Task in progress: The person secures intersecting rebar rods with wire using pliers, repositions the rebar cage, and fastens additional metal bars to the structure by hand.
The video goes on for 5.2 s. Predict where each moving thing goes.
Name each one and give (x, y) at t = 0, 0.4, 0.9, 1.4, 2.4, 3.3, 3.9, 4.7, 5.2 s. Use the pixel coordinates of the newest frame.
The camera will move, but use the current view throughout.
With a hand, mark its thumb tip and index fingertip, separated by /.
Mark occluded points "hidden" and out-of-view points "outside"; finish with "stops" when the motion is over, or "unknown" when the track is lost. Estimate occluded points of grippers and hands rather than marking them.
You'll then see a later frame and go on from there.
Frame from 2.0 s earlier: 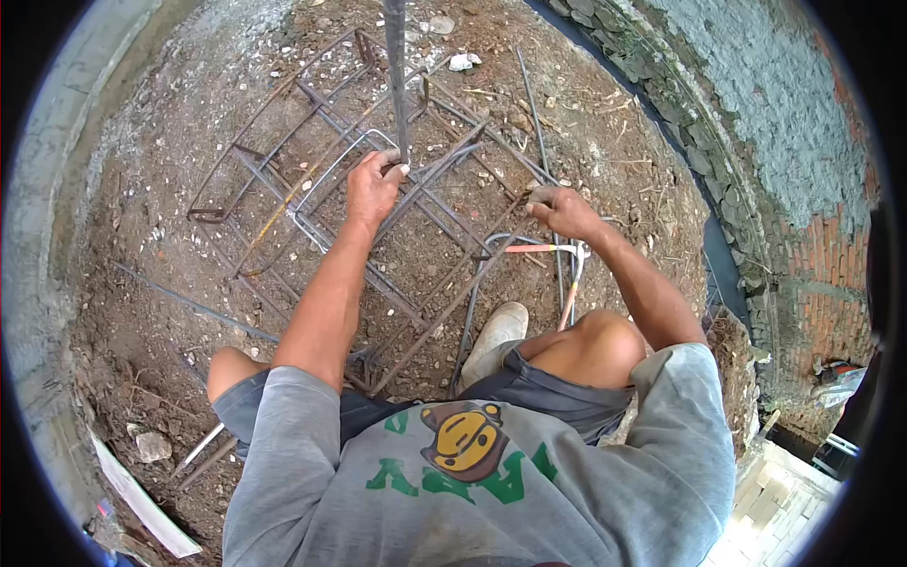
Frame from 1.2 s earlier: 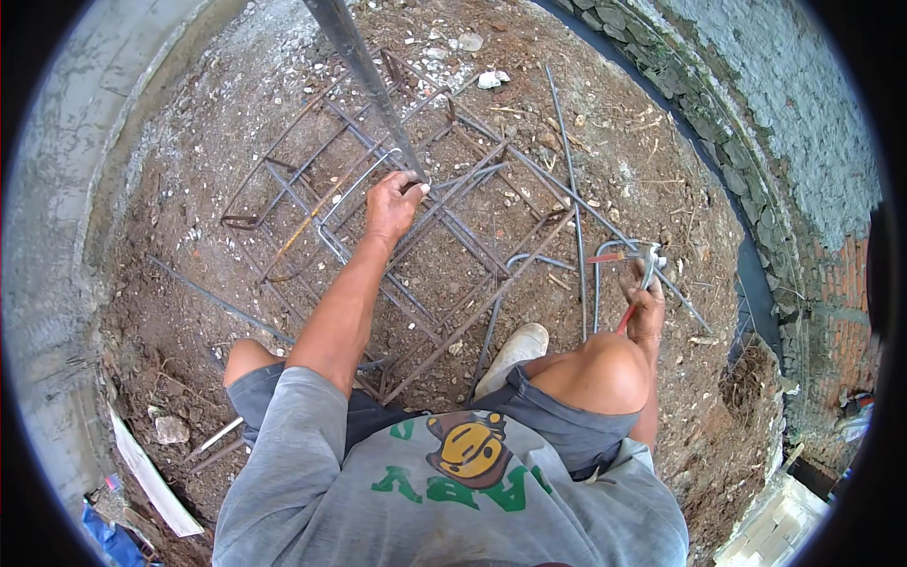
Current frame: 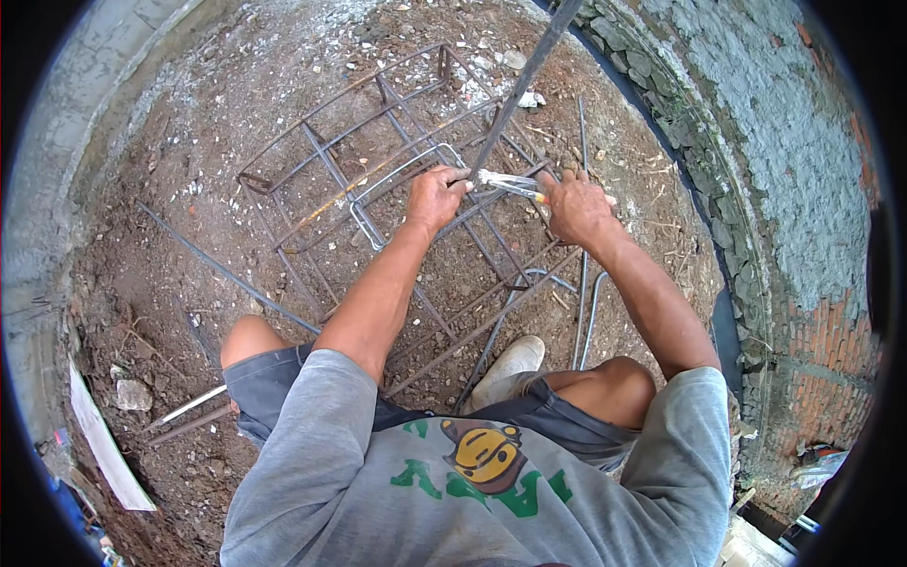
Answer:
orange-handled pliers: (530, 189) (526, 194) (525, 205) (527, 218) (523, 232) (527, 216) (536, 205) stops
left hand: (468, 188)/(468, 174) (471, 187)/(467, 175) (469, 186)/(469, 172) (467, 183)/(468, 172) (488, 184)/(505, 210) (509, 177)/(539, 196) (524, 180)/(534, 187) (520, 174)/(529, 186) (506, 168)/(529, 189)
right hand: (557, 209)/(553, 191) (560, 212)/(544, 185) (551, 213)/(553, 205) (523, 234)/(543, 237) (510, 230)/(516, 250) (555, 218)/(552, 244) (572, 236)/(584, 197) (567, 245)/(583, 217) (561, 224)/(571, 237)

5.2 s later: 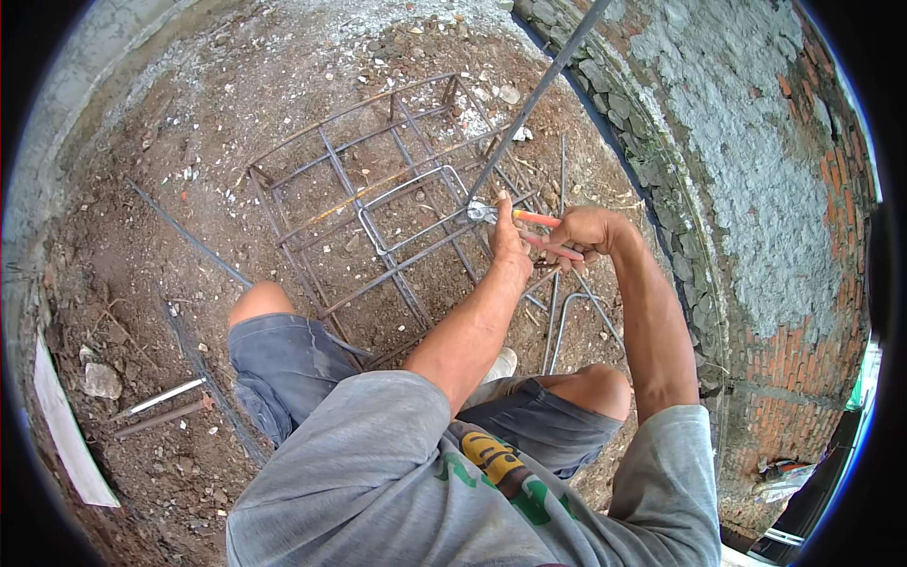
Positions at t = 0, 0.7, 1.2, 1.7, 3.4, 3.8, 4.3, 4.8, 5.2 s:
orange-handled pliers: (526, 227) (523, 224) (522, 232) (523, 227) (519, 226) (523, 230) (521, 237) (517, 242) (517, 246)
left hand: (501, 194)/(516, 214) (502, 191)/(513, 200) (498, 195)/(510, 205) (510, 197)/(517, 208) (494, 198)/(508, 208) (495, 202)/(508, 207) (490, 199)/(500, 203) (492, 202)/(501, 213) (490, 210)/(497, 216)
right hand: (547, 245)/(554, 257) (562, 230)/(565, 208) (539, 254)/(553, 267) (557, 245)/(563, 234) (552, 243)/(563, 235) (549, 263)/(568, 241) (536, 259)/(547, 277) (532, 269)/(539, 278) (522, 277)/(545, 249)

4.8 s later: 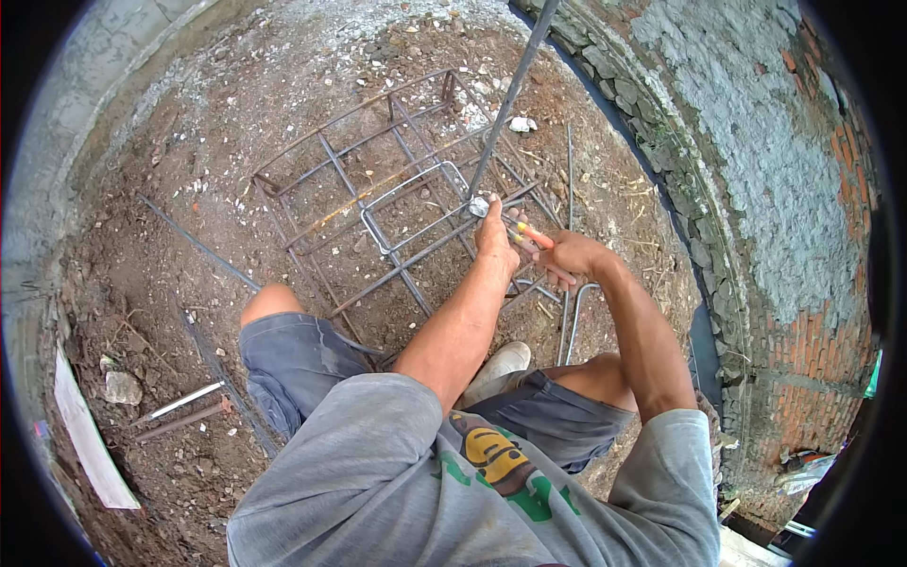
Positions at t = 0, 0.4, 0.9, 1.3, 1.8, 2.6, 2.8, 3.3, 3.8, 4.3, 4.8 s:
orange-handled pliers: (520, 234) (521, 239) (514, 243) (519, 243) (568, 302) (544, 316) stops
thin tie wire: hidden hidden hidden hidden (475, 224) (479, 200) (468, 200) (467, 185) (465, 188) (463, 203) (469, 210)
left hand: (495, 195)/(505, 205) (495, 203)/(502, 209) (478, 214)/(488, 219) (460, 223)/(468, 231) (468, 232)/(472, 236) (445, 212)/(446, 212) (436, 201)/(434, 196) (443, 194)/(438, 185) (443, 202)/(442, 194) (449, 200)/(446, 193) (460, 207)/(458, 199)
right hand: (538, 261)/(546, 270) (529, 269)/(551, 240) (518, 255)/(526, 271) (533, 253)/(523, 252) (559, 325)/(567, 312) (535, 203)/(537, 201) (516, 187)/(513, 184) (501, 189)/(487, 179) (492, 189)/(478, 186) (486, 198)/(487, 196) (486, 200)/(486, 196)

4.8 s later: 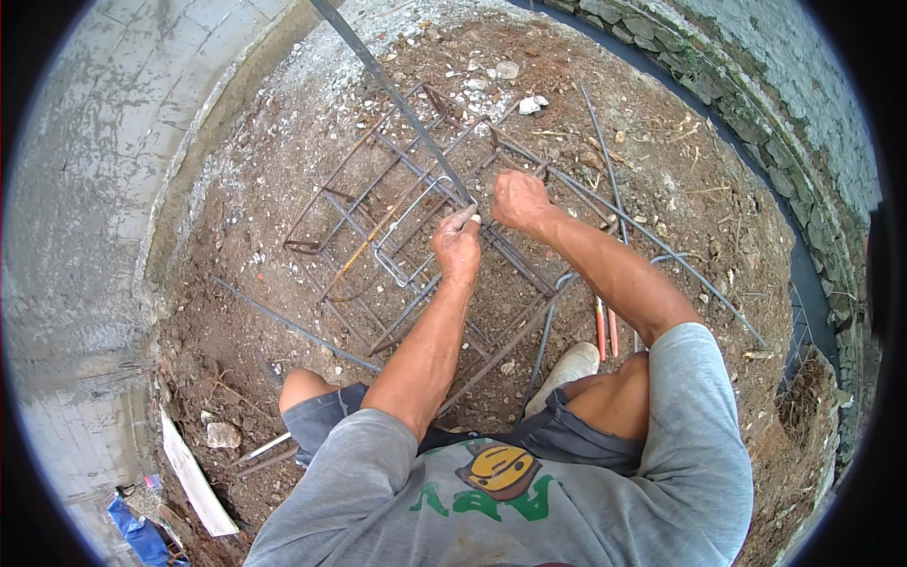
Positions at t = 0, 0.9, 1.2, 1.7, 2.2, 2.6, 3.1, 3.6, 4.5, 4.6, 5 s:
orange-handled pliers: (605, 315) (605, 315) (605, 315) (605, 315) (605, 315) (605, 315) (605, 315) (605, 315) (635, 278) (649, 294) (551, 219)
right hand: (498, 201)/(500, 196) (508, 217)/(504, 217) (499, 230)/(490, 228) (491, 210)/(488, 209) (483, 190)/(480, 189) (500, 191)/(508, 188) (506, 239)/(511, 238) (610, 273)/(628, 267) (660, 295)/(658, 299) (682, 317)/(679, 317) (603, 231)/(560, 203)

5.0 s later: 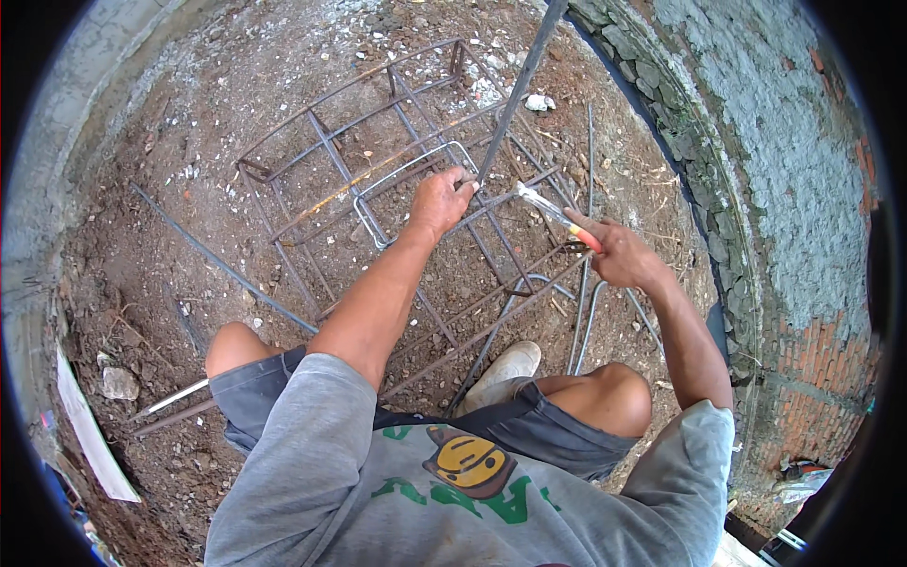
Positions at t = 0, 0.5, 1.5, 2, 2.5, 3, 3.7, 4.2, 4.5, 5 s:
orange-handled pliers: (570, 227) (541, 204) (544, 213) (550, 205) (550, 199) (552, 210) (551, 207) (549, 196) stops
left hand: (475, 188)/(470, 182) (475, 188)/(469, 183) (527, 218)/(539, 186) (537, 206)/(551, 181) (542, 215)/(548, 197) (559, 220)/(555, 202) (552, 218)/(557, 195) (548, 214)/(565, 195) (571, 213)/(573, 168) (565, 211)/(578, 192)
right hand: (601, 251)/(569, 212) (584, 225)/(544, 200) (559, 246)/(564, 240) (587, 230)/(593, 233) (578, 231)/(598, 187) (579, 246)/(600, 232) (565, 238)/(589, 247) (588, 206)/(597, 199) (582, 223)/(602, 220) (600, 205)/(604, 186)

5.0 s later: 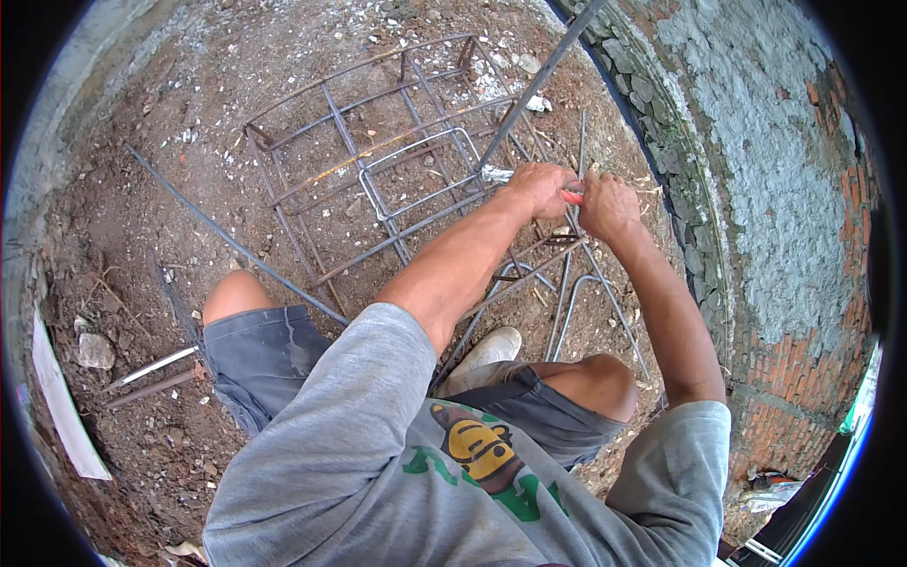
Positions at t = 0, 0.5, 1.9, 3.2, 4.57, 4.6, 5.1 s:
orange-handled pliers: (546, 186) (550, 188) (537, 205) (521, 318) (559, 316) stops
long rebar rod with bent end: (587, 249) (587, 249) (587, 249) (587, 249) (617, 249) (625, 246) (719, 197)
left hand: (556, 203)/(569, 187) (558, 204)/(567, 166) (530, 213)/(557, 180) (510, 245)/(508, 244) (387, 227)/(384, 229) (382, 221)/(379, 225) (378, 207)/(376, 211)
right hand: (590, 200)/(595, 184) (584, 209)/(593, 211) (554, 232)/(574, 241) (564, 348)/(566, 348) (651, 301)/(655, 310) (665, 303)/(668, 313) (705, 356)/(690, 375)

